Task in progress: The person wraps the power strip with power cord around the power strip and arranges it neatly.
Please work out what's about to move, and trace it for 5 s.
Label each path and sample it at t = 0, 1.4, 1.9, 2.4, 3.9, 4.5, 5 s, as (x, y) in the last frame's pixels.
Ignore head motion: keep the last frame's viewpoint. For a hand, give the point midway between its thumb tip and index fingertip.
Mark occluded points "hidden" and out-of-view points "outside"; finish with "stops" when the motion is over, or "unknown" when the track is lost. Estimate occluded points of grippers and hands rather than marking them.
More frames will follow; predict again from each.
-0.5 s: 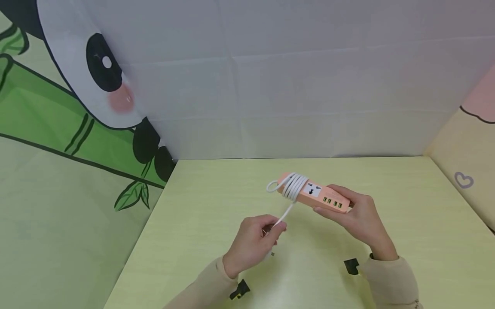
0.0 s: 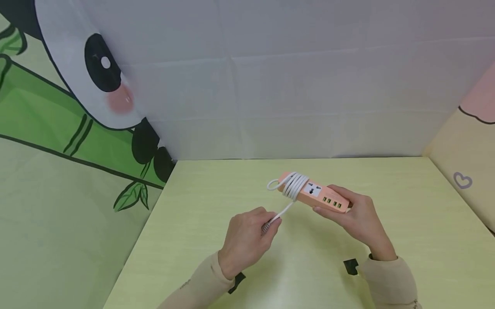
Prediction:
pink power strip with white cord: (312, 192) (307, 200) (301, 208) (296, 216) (285, 230) (290, 233) (289, 227)
left hand: (273, 224) (277, 205) (279, 200) (278, 202) (270, 205) stops
right hand: (312, 199) (305, 208) (300, 214) (296, 222) (286, 230) (289, 236) (288, 232)

